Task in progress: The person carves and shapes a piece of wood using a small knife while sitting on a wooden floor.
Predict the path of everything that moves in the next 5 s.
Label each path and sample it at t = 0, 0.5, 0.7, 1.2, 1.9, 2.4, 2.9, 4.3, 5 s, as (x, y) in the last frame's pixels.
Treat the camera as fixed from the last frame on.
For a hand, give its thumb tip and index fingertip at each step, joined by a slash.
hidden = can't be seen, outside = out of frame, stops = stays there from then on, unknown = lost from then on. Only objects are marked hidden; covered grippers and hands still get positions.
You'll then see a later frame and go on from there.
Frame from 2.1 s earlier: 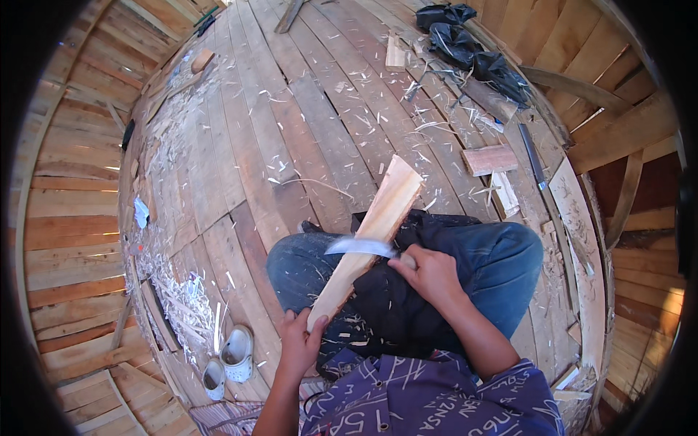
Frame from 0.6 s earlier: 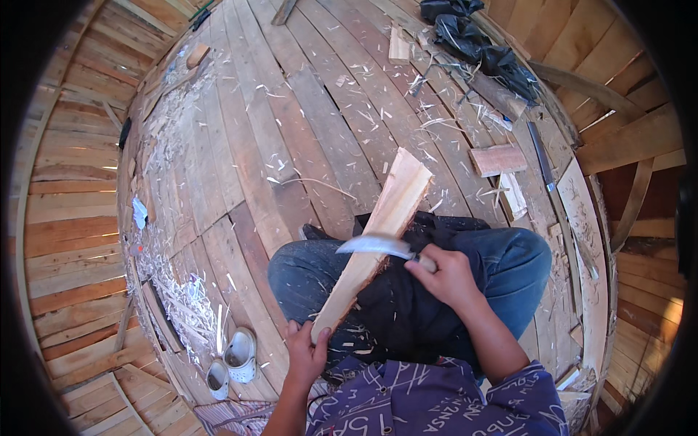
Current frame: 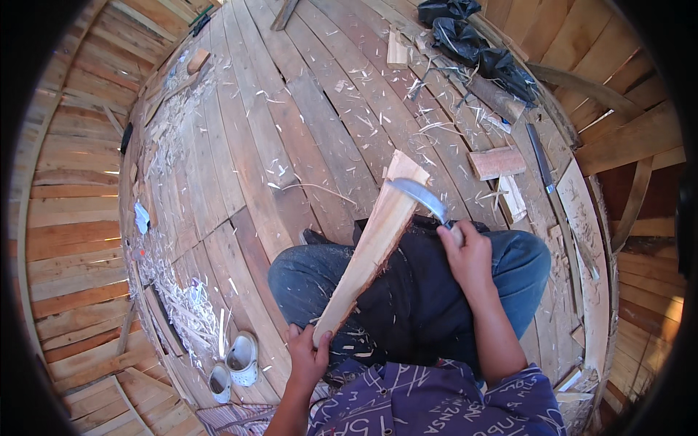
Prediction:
flat tapered piece of wood: (374, 242) (377, 241) (377, 241) (378, 242) (379, 244) (386, 251) stops
curved knife with wooden handle: (432, 204) (381, 271) (382, 271) (418, 224) (407, 249) (405, 240) (400, 248) (422, 252) (429, 230)
right hand: (438, 231)/(453, 236) (399, 287)/(414, 277) (400, 284)/(417, 274) (425, 252)/(440, 252) (434, 260)/(433, 249) (434, 261)/(429, 260) (425, 263)/(421, 262) (451, 266)/(448, 264) (442, 266)/(438, 262)

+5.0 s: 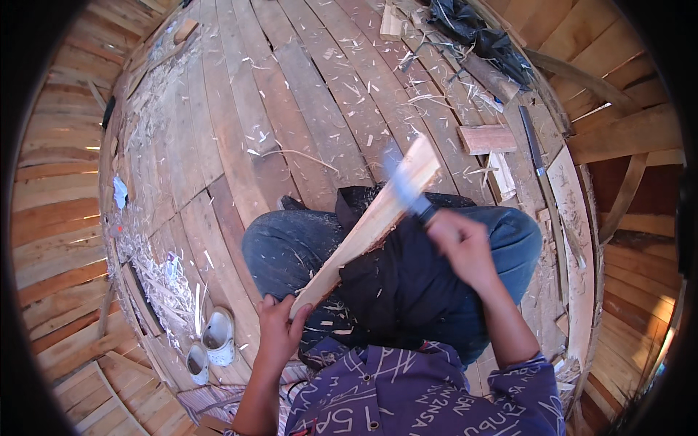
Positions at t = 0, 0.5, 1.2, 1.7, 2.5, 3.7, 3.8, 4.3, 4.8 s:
curved knife with wooden handle: (414, 199) (411, 206) (415, 191) (425, 184) (420, 196) (379, 272) (403, 210) (406, 202) (409, 202)
right hand: (427, 237)/(423, 235) (430, 239)/(428, 238) (437, 220)/(433, 222) (431, 232)/(426, 228) (422, 236)/(418, 229) (412, 269)/(405, 264) (425, 242)/(417, 241) (430, 225)/(418, 227) (432, 227)/(428, 218)

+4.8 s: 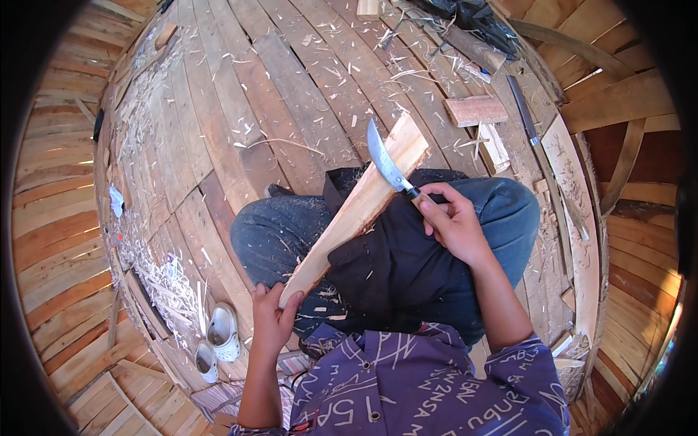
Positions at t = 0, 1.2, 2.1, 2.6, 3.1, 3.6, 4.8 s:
curved knife with wooden handle: (396, 179) (423, 166) (386, 200) (382, 202) (407, 189) (382, 214) (393, 218)
right hand: (422, 203)/(418, 193) (430, 204)/(429, 193) (418, 217)/(419, 211) (419, 218)/(419, 211) (434, 227)/(437, 209) (418, 237)/(416, 222) (435, 231)/(439, 214)

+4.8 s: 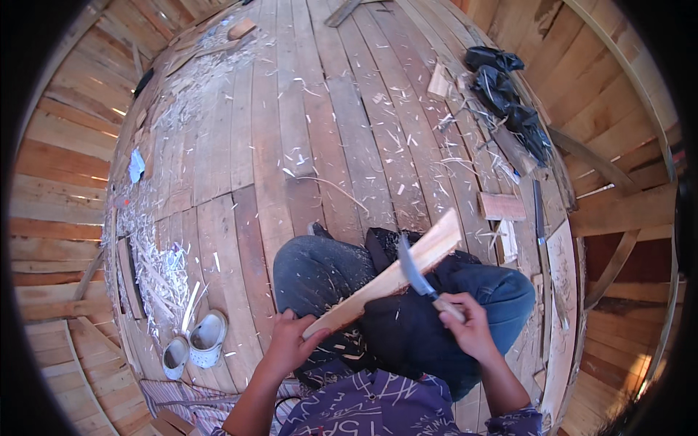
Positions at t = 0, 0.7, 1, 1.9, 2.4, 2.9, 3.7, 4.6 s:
curved knife with wooden handle: (420, 283) (443, 261) (411, 280) (415, 276) (411, 277) (407, 278) (420, 269) (404, 284)
right hand: (452, 301)/(457, 288) (440, 304)/(446, 290) (439, 305)/(444, 290) (442, 302)/(446, 286) (438, 305)/(442, 285) (437, 303)/(438, 283) (434, 310)/(435, 291) (436, 308)/(436, 293)

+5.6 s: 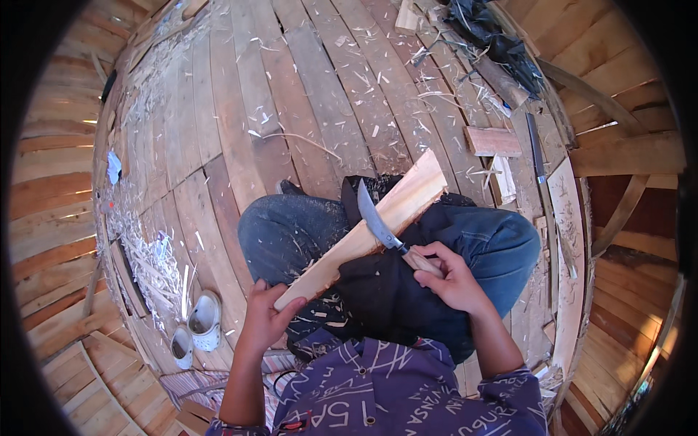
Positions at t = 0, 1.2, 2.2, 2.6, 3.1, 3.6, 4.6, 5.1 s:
flat tapered piece of wood: (365, 233) (375, 236) (382, 234) (379, 232) (378, 230) stops
curved knife with wooden handle: (387, 237) (420, 224) (441, 229) (433, 237) (386, 266) (394, 262) (385, 268) (435, 220)
right hand: (425, 258)/(427, 240) (444, 265)/(448, 245) (455, 281)/(460, 260) (450, 285)/(458, 263) (435, 284)/(442, 262) (434, 292)/(440, 268) (431, 284)/(439, 262) (444, 270)/(456, 249)

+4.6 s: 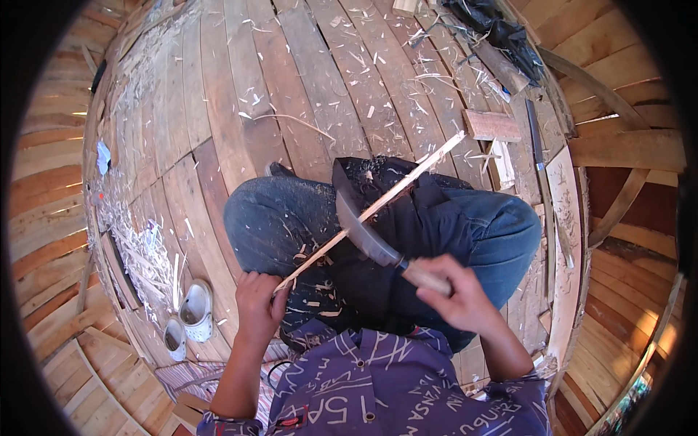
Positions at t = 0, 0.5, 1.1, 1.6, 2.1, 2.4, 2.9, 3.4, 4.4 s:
curved knife with wooden handle: (383, 252) (436, 202) (432, 219) (405, 228) (413, 225) (424, 224) (405, 230) (398, 234) (387, 242)
right hand: (432, 270)/(440, 246) (446, 255)/(458, 234) (443, 267)/(453, 244) (444, 257)/(453, 240) (443, 265)/(448, 243) (458, 262)/(464, 238) (445, 262)/(452, 240) (437, 268)/(445, 243) (425, 282)/(435, 255)

